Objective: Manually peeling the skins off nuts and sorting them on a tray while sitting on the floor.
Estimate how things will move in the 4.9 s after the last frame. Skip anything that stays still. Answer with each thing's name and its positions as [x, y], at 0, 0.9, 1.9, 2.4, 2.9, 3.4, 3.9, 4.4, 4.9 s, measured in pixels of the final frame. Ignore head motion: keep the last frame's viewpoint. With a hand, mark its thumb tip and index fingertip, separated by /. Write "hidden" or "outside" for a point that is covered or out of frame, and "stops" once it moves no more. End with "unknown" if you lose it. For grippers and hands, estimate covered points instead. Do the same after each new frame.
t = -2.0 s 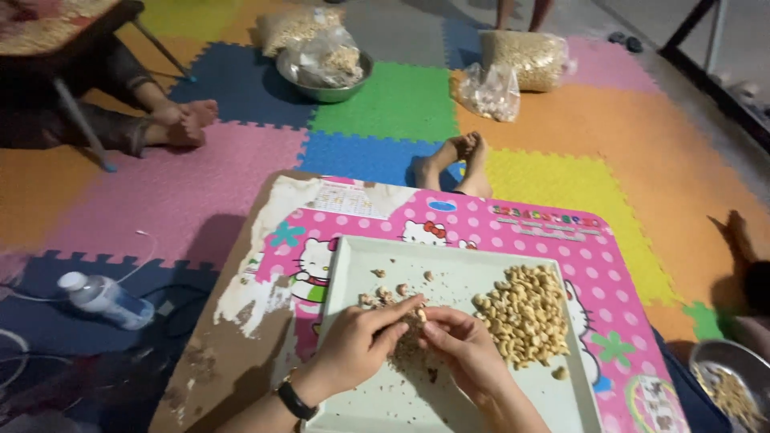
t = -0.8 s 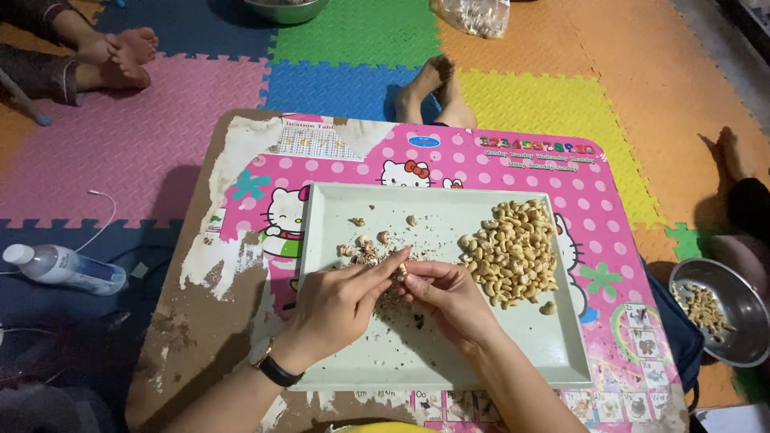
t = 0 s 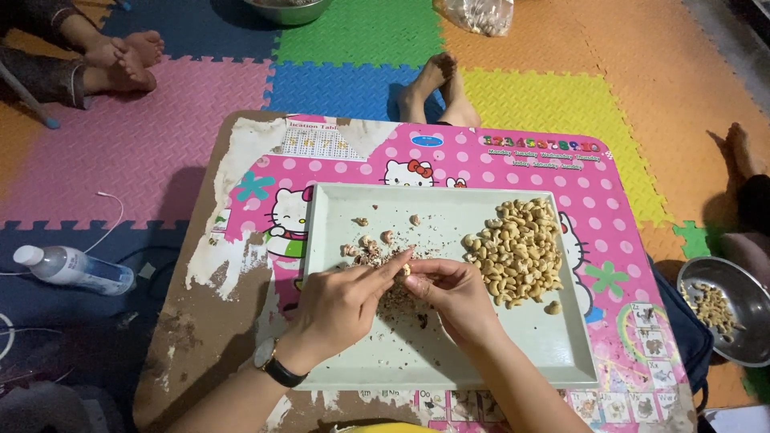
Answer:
left hand: [382, 278]/[410, 247] [385, 283]/[410, 251] [386, 284]/[409, 253] [378, 283]/[409, 256] [380, 290]/[412, 259] [372, 288]/[410, 264] [386, 286]/[412, 253] [371, 285]/[407, 260] [386, 284]/[410, 252]
right hand: [412, 284]/[410, 269] [410, 287]/[408, 269] [407, 286]/[409, 271] [408, 287]/[415, 284] [410, 289]/[415, 283] [408, 289]/[415, 283] [416, 281]/[414, 261] [416, 283]/[411, 267] [417, 279]/[407, 262]

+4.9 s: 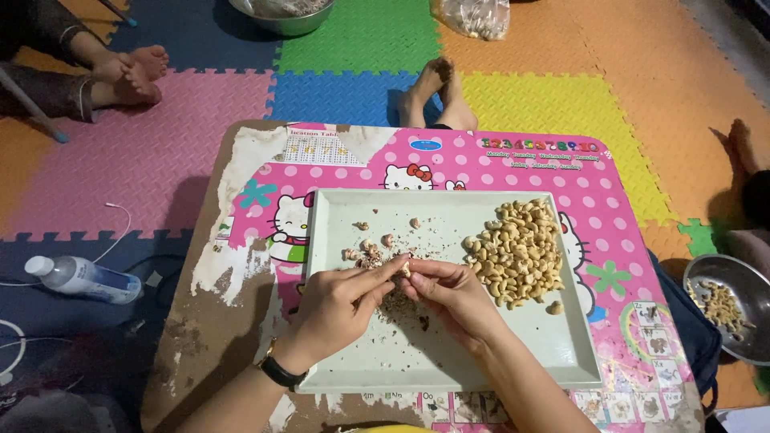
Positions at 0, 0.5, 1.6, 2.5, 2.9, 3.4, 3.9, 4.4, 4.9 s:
left hand: [386, 285]/[408, 253] [368, 286]/[403, 256] [382, 283]/[408, 253] [383, 286]/[410, 255] [370, 285]/[406, 257] [383, 286]/[408, 256] [379, 283]/[405, 252] [369, 284]/[407, 253] [372, 280]/[387, 256]

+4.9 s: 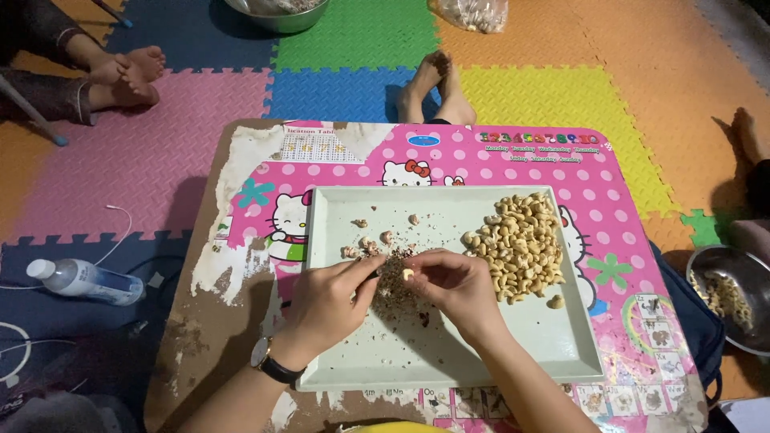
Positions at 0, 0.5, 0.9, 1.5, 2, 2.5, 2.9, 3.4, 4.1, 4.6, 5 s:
small black peeling knife: [365, 281] [375, 266] [356, 239] [315, 224] [313, 233] [299, 270] [386, 278] [373, 286] [357, 296] [359, 292] [354, 287]
cashew nut: hidden hidden hidden hidden hidden hidden [446, 248] [419, 274] [396, 286] [391, 293] [396, 288]
left hand: [368, 278]/[383, 254] [381, 272]/[380, 261] [408, 270]/[395, 270] [321, 223]/[323, 225] [322, 229]/[322, 229] [386, 290]/[381, 293] [389, 285]/[391, 269] [383, 294]/[405, 261] [389, 293]/[385, 293] [386, 304]/[383, 297] [383, 298]/[386, 296]
right hand: [409, 283]/[407, 266] [457, 264]/[450, 249] [524, 260]/[519, 247] [381, 226]/[367, 215] [339, 259]/[337, 249] [409, 238]/[399, 224] [460, 250]/[447, 242] [429, 285]/[422, 270] [402, 300]/[402, 283] [402, 313]/[399, 304] [403, 303]/[399, 284]

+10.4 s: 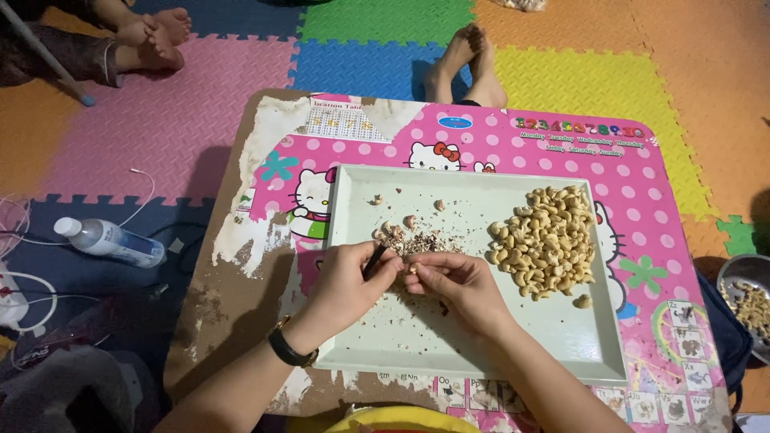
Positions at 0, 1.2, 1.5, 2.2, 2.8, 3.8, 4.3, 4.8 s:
small black peeling knife: [373, 261] [378, 277] [380, 280] [387, 281] [386, 282] [380, 271] stops
left hand: [392, 263]/[395, 269] [404, 271]/[405, 270] [408, 273]/[407, 274] [407, 278]/[411, 271] [406, 279]/[407, 277] [406, 288]/[403, 278] [400, 283]/[407, 274] [402, 281]/[408, 274]
right hand: [422, 273]/[416, 261] [417, 277]/[412, 263] [420, 276]/[411, 270] [425, 276]/[413, 272] [419, 278]/[409, 281] [413, 283]/[412, 272] [429, 274]/[424, 270] [425, 275]/[420, 271]

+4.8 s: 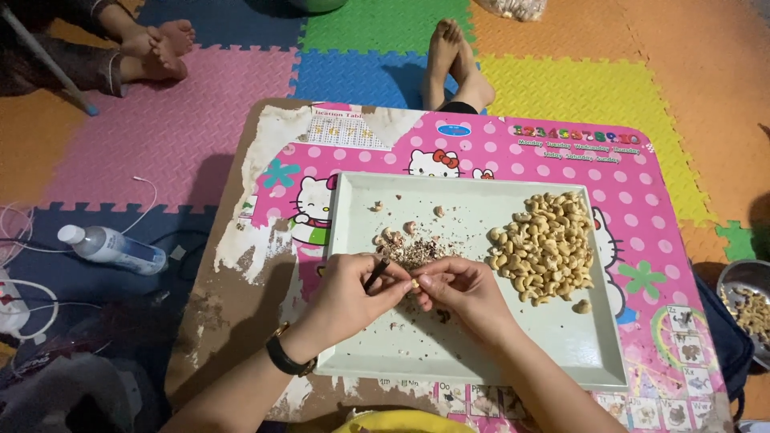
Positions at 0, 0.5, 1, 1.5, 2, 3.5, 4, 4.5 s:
small black peeling knife: [374, 275] [385, 287] [389, 286] hidden hidden [344, 250] [368, 280] [381, 288]
cashew nut: [414, 284] [409, 286] [407, 285] [425, 272] [428, 272] hidden hidden hidden
left hand: [400, 286]/[406, 279] [404, 287]/[397, 299] [398, 287]/[386, 300] [400, 269]/[419, 249] [399, 288]/[428, 257] [350, 270]/[352, 255] [361, 298]/[358, 291] [405, 303]/[409, 293]
right hand: [424, 280]/[419, 276] [418, 288]/[416, 281] [415, 289]/[413, 283] [435, 270]/[427, 263] [440, 274]/[433, 269] [418, 317]/[416, 310] [543, 239]/[549, 228] [468, 287]/[458, 273]

